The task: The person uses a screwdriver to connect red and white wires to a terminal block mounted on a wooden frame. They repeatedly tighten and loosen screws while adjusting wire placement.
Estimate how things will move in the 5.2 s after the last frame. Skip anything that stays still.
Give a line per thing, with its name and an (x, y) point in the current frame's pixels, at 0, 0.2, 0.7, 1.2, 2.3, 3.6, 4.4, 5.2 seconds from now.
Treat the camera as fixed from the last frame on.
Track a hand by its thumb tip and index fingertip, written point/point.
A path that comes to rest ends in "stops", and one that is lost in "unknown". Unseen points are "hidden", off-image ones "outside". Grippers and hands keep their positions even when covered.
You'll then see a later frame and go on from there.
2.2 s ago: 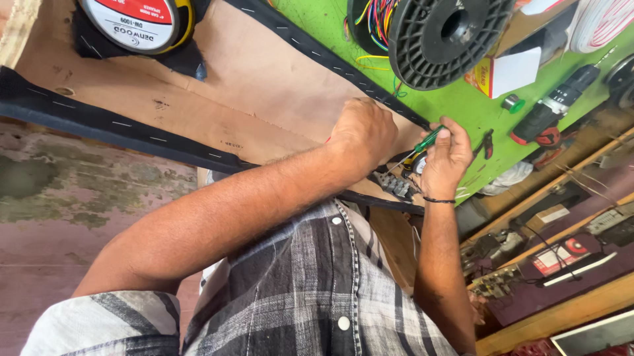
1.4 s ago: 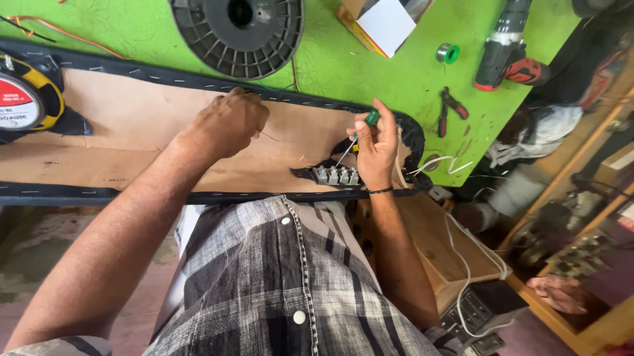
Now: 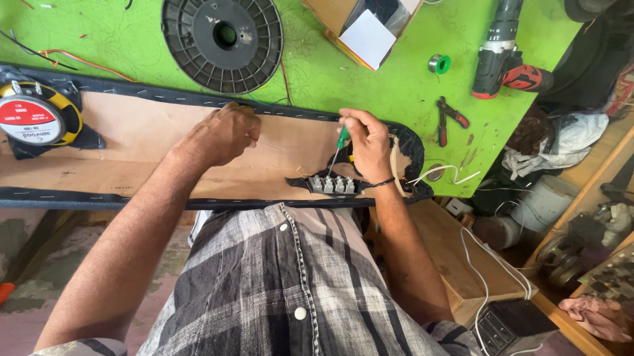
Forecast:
green-handled screwdriver: (341, 144) (344, 144) (368, 143) (382, 139) (364, 144) (357, 139) (360, 145) (378, 141)
red wire: hidden hidden hidden hidden (277, 150) (277, 149) (281, 150) (307, 151)
left hand: (251, 142)/(250, 140) (254, 140)/(255, 138) (292, 134)/(290, 138) (277, 134)/(276, 133) (256, 132)/(260, 136) (256, 136)/(260, 137) (257, 132)/(259, 130) (289, 125)/(291, 120)
right hand: (347, 118)/(341, 111) (351, 124)/(350, 111) (378, 119)/(375, 108) (384, 124)/(400, 101) (362, 130)/(380, 107) (353, 133)/(362, 107) (355, 134)/(372, 109) (388, 116)/(386, 108)

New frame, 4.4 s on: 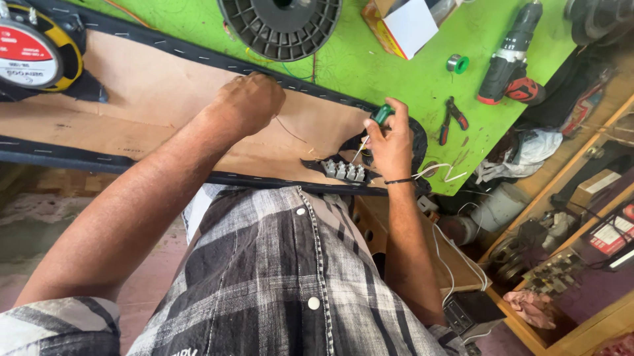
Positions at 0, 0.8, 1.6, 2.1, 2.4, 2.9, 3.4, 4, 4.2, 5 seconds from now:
green-handled screwdriver: (369, 134) (385, 132) (394, 134) (386, 134) (381, 133) (388, 135) (383, 136) (386, 136) (389, 133) (414, 150)
red wire: (287, 130) (313, 135) (300, 129) (294, 127) (294, 126) (295, 128) (296, 128) (305, 130) (306, 134) (221, 167)
left hand: (265, 108)/(266, 106) (299, 104)/(300, 100) (280, 105)/(280, 100) (269, 106)/(273, 99) (268, 106)/(272, 100) (272, 106)/(276, 100) (274, 107)/(277, 104) (287, 105)/(288, 99) (293, 108)/(294, 104) (286, 132)/(285, 132)
right hand: (366, 122)/(386, 100) (399, 108)/(397, 101) (402, 117)/(414, 100) (391, 119)/(403, 101) (376, 121)/(393, 104) (386, 113)/(406, 117) (392, 110)/(396, 105) (397, 112)/(396, 104) (407, 112)/(398, 106) (433, 138)/(441, 123)

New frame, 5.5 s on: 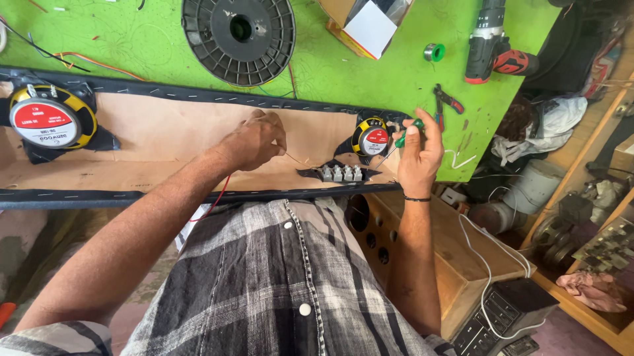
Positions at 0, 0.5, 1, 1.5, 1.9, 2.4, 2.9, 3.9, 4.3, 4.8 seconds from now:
green-handled screwdriver: (400, 142) (398, 142) (393, 146) (388, 147) (385, 148) (385, 149) (385, 150) (383, 150) (381, 158) (332, 160)
red wire: (224, 188) (220, 194) (217, 201) (213, 202) (219, 206) (227, 198) (224, 205) (226, 210) (302, 166) (303, 167)
left hand: (279, 153)/(280, 152) (281, 154)/(282, 153) (279, 166)/(277, 166) (279, 160)/(280, 161) (286, 149)/(284, 148) (288, 161)/(285, 160) (288, 159)/(282, 160) (292, 162)/(286, 163) stops
right hand: (412, 127)/(417, 111) (410, 127)/(415, 111) (405, 131)/(409, 115) (398, 132)/(402, 118) (396, 132)/(400, 117) (395, 132)/(398, 119) (395, 133)/(397, 119) (390, 133)/(394, 119) (367, 146)/(367, 141) (331, 171)/(329, 163)

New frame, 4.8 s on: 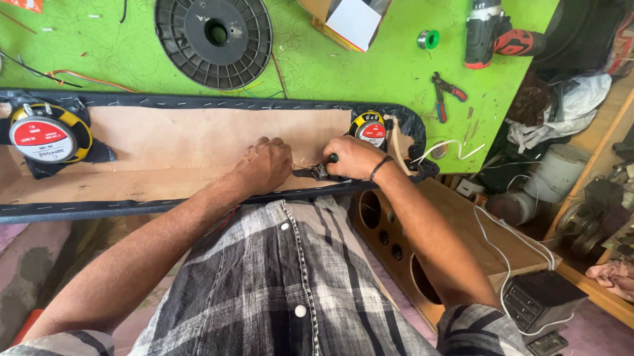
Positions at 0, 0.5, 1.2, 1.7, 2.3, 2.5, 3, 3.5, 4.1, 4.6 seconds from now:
green-handled screwdriver: (332, 158) (330, 153) (359, 146) (350, 165) (343, 205) (356, 241) (403, 278) (424, 265) (428, 205) (409, 187)
red wire: (302, 167) (304, 165) (309, 167) (295, 154) (271, 209) (276, 248) (305, 294) (290, 276) (289, 226) (95, 237)
left hand: (290, 165)/(285, 163) (290, 165)/(286, 164) (293, 165)/(291, 166) (282, 153)/(277, 156) (257, 212)/(261, 207) (269, 257)/(263, 252) (281, 304)/(279, 297) (269, 289)/(254, 298) (264, 252)/(258, 237) (225, 188)/(223, 184)
right hand: (332, 169)/(330, 161) (330, 166)/(325, 160) (346, 145)/(348, 139) (331, 168)/(335, 143) (356, 205)/(356, 205) (360, 243)/(365, 242) (402, 277)/(407, 280) (421, 264)/(428, 265) (417, 205)/(418, 205) (394, 185)/(396, 188)

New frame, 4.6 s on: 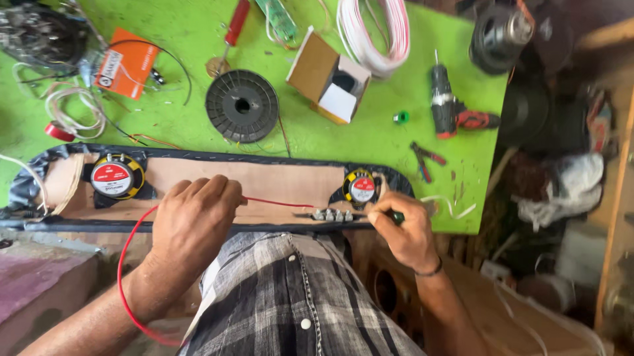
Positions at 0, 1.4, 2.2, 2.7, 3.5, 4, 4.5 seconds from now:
green-handled screwdriver: (386, 215) (373, 210) (372, 212) (370, 213) (374, 209) (370, 210) (364, 210)
red wire: (134, 229) (181, 205) (179, 204) (180, 203) (184, 205) stops
left hand: (234, 207)/(233, 202) (270, 219)/(267, 222) (271, 218)/(265, 218) (274, 217)/(265, 218) (277, 219)/(272, 221) (281, 224)/(275, 224) (284, 223)/(278, 222)
right hand: (374, 213)/(376, 217) (359, 204)/(363, 203) (357, 206)/(360, 203) (355, 207)/(358, 204) (358, 200)/(363, 193) (355, 203)/(360, 197) (350, 203)/(353, 198)

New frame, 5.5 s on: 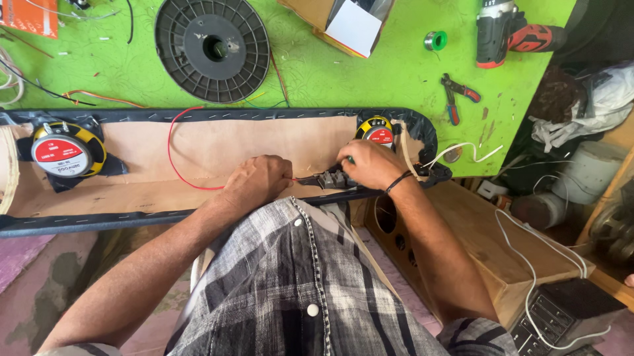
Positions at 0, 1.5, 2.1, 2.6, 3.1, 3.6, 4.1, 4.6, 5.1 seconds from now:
green-handled screwdriver: (349, 160) (390, 145) (375, 142) (364, 138) (364, 142) (351, 137) (334, 137) stops
left hand: (290, 183)/(284, 180) (332, 175)/(321, 169) (319, 176)/(306, 177) (315, 177)/(305, 174) (312, 175)/(299, 179) (307, 163)/(298, 168) (316, 170)/(312, 170) (313, 169)/(311, 167) (314, 177)/(305, 172)
right hand: (345, 163)/(341, 160) (381, 143)/(390, 128) (367, 144)/(373, 123) (359, 135)/(366, 113) (357, 139)/(363, 119) (347, 131)/(352, 109) (325, 133)/(332, 109) (325, 117)/(323, 106) (330, 112)/(316, 106)

